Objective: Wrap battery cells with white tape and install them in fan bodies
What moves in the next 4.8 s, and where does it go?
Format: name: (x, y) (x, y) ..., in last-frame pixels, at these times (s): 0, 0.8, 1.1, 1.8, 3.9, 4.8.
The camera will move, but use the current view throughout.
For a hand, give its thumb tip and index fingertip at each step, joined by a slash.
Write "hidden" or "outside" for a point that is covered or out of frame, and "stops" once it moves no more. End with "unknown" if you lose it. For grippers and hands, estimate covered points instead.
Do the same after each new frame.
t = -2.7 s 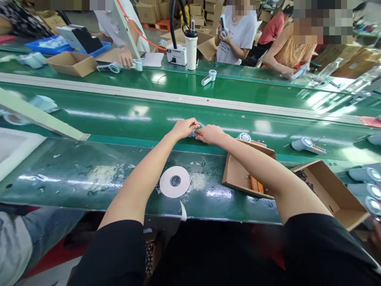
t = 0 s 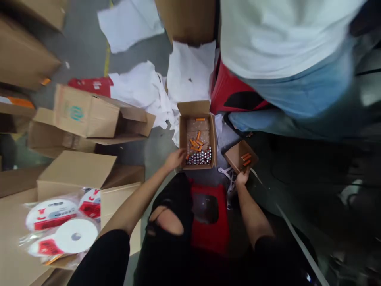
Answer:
large open cardboard carton: (197, 139) (197, 139) (197, 139) (197, 139) (197, 139) (203, 134)
handful of orange battery cells: hidden hidden (203, 158) (200, 156) (228, 155) hidden
left hand: (186, 154)/(187, 152) (207, 155)/(208, 149) (204, 156)/(205, 152) (199, 159)/(200, 153) (223, 163)/(226, 157) (185, 147)/(183, 143)
right hand: (242, 162)/(246, 161) (207, 146)/(205, 142) (205, 157)/(206, 147) (203, 152)/(202, 154) (232, 151)/(233, 148) (189, 161)/(191, 151)

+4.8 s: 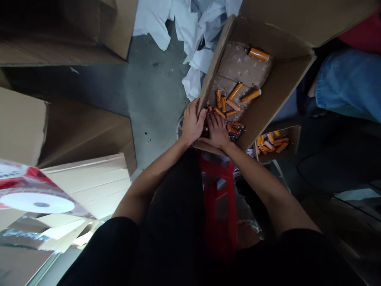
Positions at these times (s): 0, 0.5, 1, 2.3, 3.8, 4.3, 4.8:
handful of orange battery cells: hidden hidden hidden (236, 121) (253, 132) (274, 151) (266, 143)
left hand: (205, 110)/(201, 98) (205, 110)/(201, 97) (206, 110)/(202, 98) (230, 143)/(229, 146) (223, 142)/(226, 148) (231, 153)/(239, 156) (228, 138)/(233, 139)
right hand: (202, 130)/(208, 112) (204, 129)/(205, 113) (217, 135)/(213, 126) (236, 124)/(232, 122) (253, 138)/(246, 134) (281, 155)/(273, 148) (269, 135)/(263, 124)

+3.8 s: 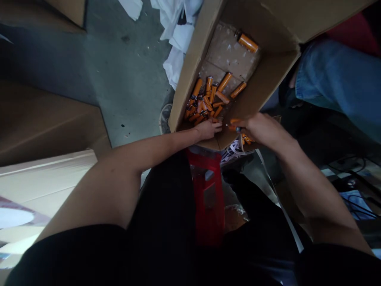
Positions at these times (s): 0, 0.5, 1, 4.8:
handful of orange battery cells: (237, 125) (256, 143) (249, 135) hidden
left hand: (208, 135)/(212, 141) (216, 146)/(224, 149) (213, 130)/(218, 132) (193, 116)/(195, 106)
right hand: (238, 130)/(231, 126) (262, 146)/(255, 140) (252, 127)/(246, 116) (193, 113)/(191, 117)

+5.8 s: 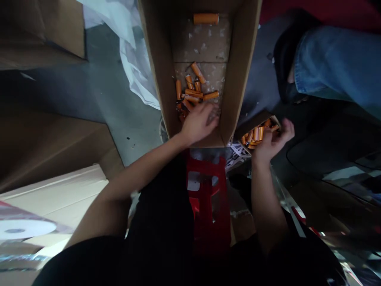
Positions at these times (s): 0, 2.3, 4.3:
handful of orange battery cells: (190, 97) (199, 132) (262, 135)
left hand: (221, 121)/(223, 110) (205, 130)/(202, 128) (266, 168)/(276, 154)
right hand: (260, 125)/(269, 112) (197, 116)/(196, 123) (261, 137)/(272, 130)

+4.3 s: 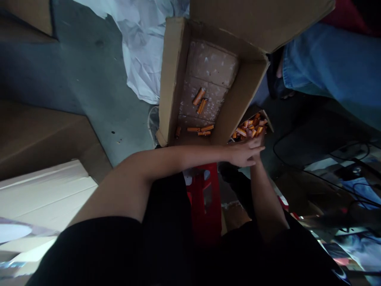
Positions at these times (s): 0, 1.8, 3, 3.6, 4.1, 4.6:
small cardboard tray box: (251, 129) (251, 129) (251, 129) (247, 127) (253, 149) outside
large open cardboard carton: (208, 89) (212, 95) (191, 93) (191, 93) (191, 93) hidden
handful of orange battery cells: hidden (193, 158) (250, 129) (240, 128) hidden hidden
left hand: (254, 160)/(263, 147) (190, 162)/(194, 168) (249, 126)/(256, 123) (236, 124)/(234, 121) (242, 143)/(236, 140) unknown

